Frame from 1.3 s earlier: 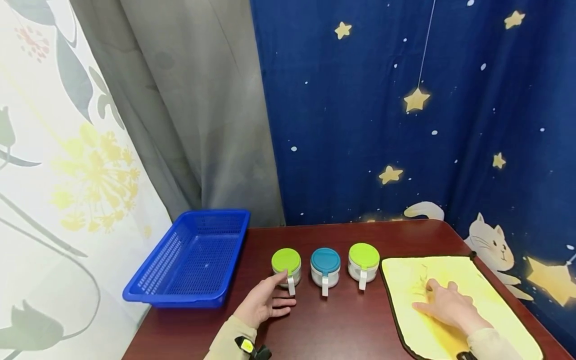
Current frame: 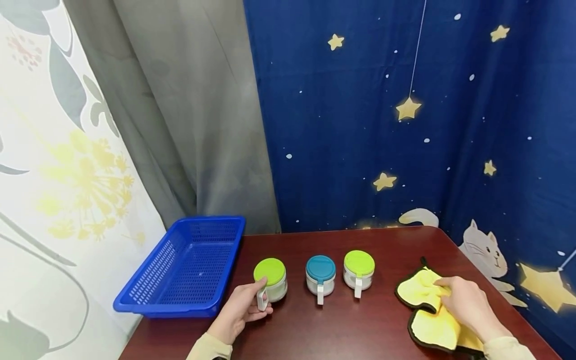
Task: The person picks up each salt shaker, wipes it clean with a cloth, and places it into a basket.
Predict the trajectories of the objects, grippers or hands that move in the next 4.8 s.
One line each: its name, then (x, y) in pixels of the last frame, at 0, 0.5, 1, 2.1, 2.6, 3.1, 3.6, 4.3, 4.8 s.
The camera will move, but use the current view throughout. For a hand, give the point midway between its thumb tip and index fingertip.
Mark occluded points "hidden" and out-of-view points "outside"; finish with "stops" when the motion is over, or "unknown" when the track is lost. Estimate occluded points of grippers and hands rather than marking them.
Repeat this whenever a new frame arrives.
salt shaker with green lid: (271, 279) (270, 274) (273, 272) (281, 272) (283, 274) (285, 274) (285, 278) (283, 282) (283, 283)
yellow cloth with black edging: (434, 312) (415, 286) (371, 289) (300, 299) (303, 302) (307, 310) (309, 311) (310, 289) (312, 314)
left hand: (263, 288) (260, 283) (265, 283) (278, 284) (279, 286) (275, 288) (275, 291) (275, 296) (268, 295)
right hand: (434, 291) (414, 268) (363, 267) (289, 279) (293, 285) (299, 298) (300, 291) (302, 272) (301, 282)

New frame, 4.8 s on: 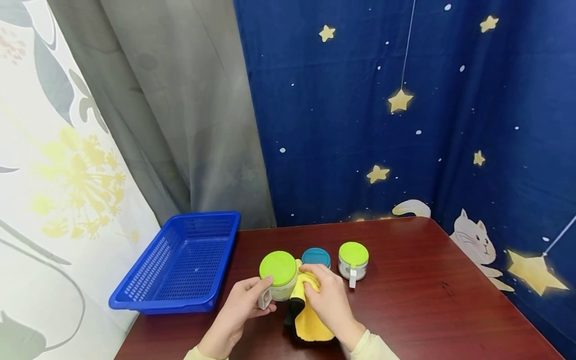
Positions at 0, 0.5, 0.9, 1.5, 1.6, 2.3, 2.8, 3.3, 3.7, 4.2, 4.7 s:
salt shaker with green lid: (279, 276) (277, 275) (275, 275) (276, 278) (277, 278) (275, 277) (276, 278) (284, 288) (285, 290) (279, 288) (280, 288)
yellow cloth with black edging: (308, 305) (305, 302) (303, 300) (305, 280) (305, 280) (307, 302) (305, 302) (307, 272) (302, 271) (300, 270) (308, 280)
left hand: (264, 288) (261, 287) (258, 286) (261, 288) (260, 289) (256, 288) (253, 289) (259, 297) (262, 297) (258, 296) (256, 297)
right hand: (297, 275) (296, 276) (295, 275) (298, 262) (297, 262) (296, 272) (297, 273) (299, 264) (295, 268) (285, 276) (289, 265)

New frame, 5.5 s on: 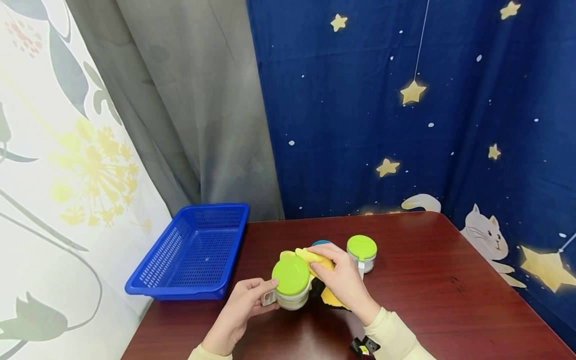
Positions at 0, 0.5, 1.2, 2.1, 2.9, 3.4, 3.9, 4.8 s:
salt shaker with green lid: (292, 281) (295, 294) (294, 294) (302, 307) (305, 317) (302, 306) (293, 283) (284, 270)
yellow cloth with black edging: (319, 270) (318, 275) (330, 302) (321, 283) (335, 309) (338, 311) (325, 288) (306, 259)
left hand: (269, 290) (274, 294) (272, 293) (283, 301) (285, 308) (284, 300) (274, 284) (275, 279)
right hand: (302, 259) (299, 265) (300, 277) (300, 271) (296, 289) (297, 284) (303, 265) (290, 280)

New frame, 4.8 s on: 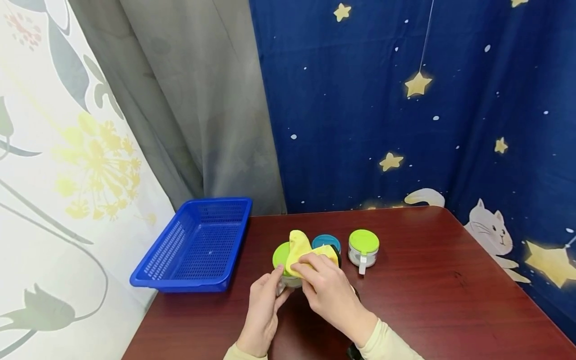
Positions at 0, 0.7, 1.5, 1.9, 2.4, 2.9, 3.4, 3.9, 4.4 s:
salt shaker with green lid: (285, 265) (298, 273) (288, 270) (287, 271) (299, 276) (299, 276) (300, 289) (299, 288) (300, 282)
left hand: (277, 274) (285, 283) (282, 287) (284, 288) (284, 291) (284, 291) (285, 292) stops
right hand: (291, 275) (301, 255) (289, 277) (288, 279) (299, 257) (298, 260) (286, 279) (288, 270) (298, 256)

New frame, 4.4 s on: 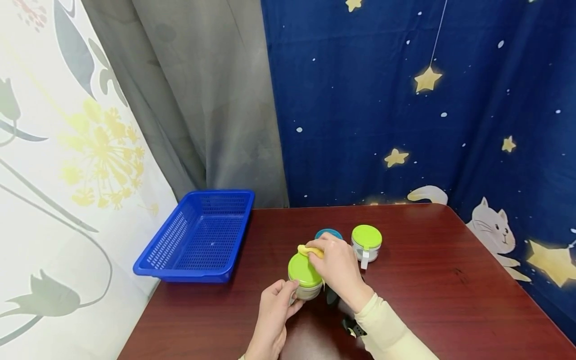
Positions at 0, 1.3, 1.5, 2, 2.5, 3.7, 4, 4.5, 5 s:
salt shaker with green lid: (305, 276) (307, 292) (310, 282) (311, 282) (308, 274) (254, 215) (243, 206) (214, 196) (206, 202)
yellow cloth with black edging: (312, 253) (309, 254) (306, 253) (311, 253) (318, 245) (362, 233) (378, 230) (417, 226) (444, 236)
left hand: (288, 289) (290, 292) (289, 292) (289, 290) (284, 279) (232, 215) (221, 205) (192, 196) (185, 202)
right hand: (302, 250) (285, 269) (296, 255) (301, 252) (309, 241) (363, 224) (383, 218) (423, 215) (450, 225)

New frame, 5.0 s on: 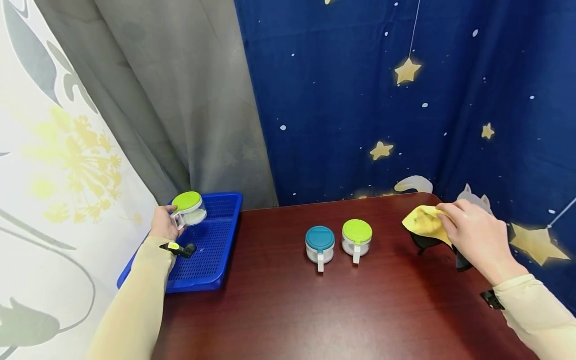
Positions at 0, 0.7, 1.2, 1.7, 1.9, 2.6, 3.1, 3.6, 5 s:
salt shaker with green lid: (189, 208) (188, 220) stops
yellow cloth with black edging: (430, 227) (441, 245) (439, 251) (441, 245) (442, 241) (432, 229) (417, 228) (398, 231) (329, 254)
salt shaker with teal lid: (320, 245) (320, 245) (320, 245) (320, 245) (320, 245) (320, 245) (320, 245) (310, 247) (305, 243)
left hand: (170, 209) (167, 223) (176, 221) (168, 214) (184, 204) (296, 246) (311, 260) (314, 256) (313, 256)
right hand: (435, 215) (446, 233) (440, 241) (445, 235) (447, 230) (441, 220) (426, 217) (406, 221) (326, 241)

